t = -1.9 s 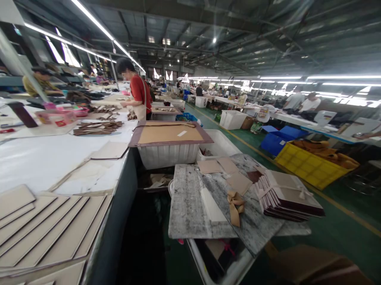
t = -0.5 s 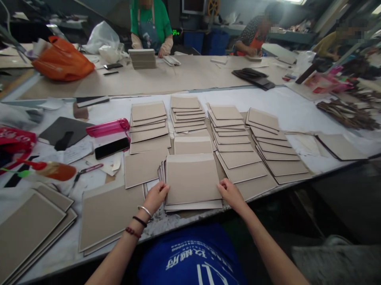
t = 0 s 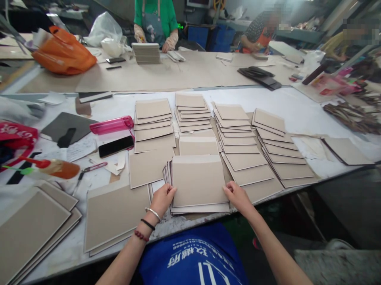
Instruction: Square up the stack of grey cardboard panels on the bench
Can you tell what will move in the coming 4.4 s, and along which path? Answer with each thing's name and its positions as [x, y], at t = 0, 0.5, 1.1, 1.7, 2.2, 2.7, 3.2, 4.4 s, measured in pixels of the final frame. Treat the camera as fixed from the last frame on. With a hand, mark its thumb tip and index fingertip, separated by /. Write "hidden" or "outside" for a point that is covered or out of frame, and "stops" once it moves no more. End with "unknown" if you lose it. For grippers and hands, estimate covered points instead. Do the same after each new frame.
left hand: [175, 188]/[173, 195] [177, 188]/[172, 195] [176, 188]/[172, 194] [175, 187]/[172, 193] [176, 187]/[172, 194] [174, 191]/[186, 183] [172, 192]/[191, 186] [196, 182]/[195, 169]
right hand: [225, 188]/[226, 190] [225, 188]/[226, 190] [224, 188]/[226, 190] [225, 189]/[226, 191] [225, 189]/[226, 190] [224, 189]/[225, 189] [225, 189]/[226, 188] [204, 182]/[205, 165]

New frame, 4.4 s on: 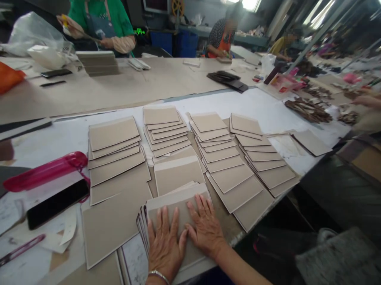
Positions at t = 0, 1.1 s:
left hand: [181, 231]/[177, 212] [150, 256]/[149, 241]
right hand: [191, 225]/[188, 204] [220, 230]/[214, 219]

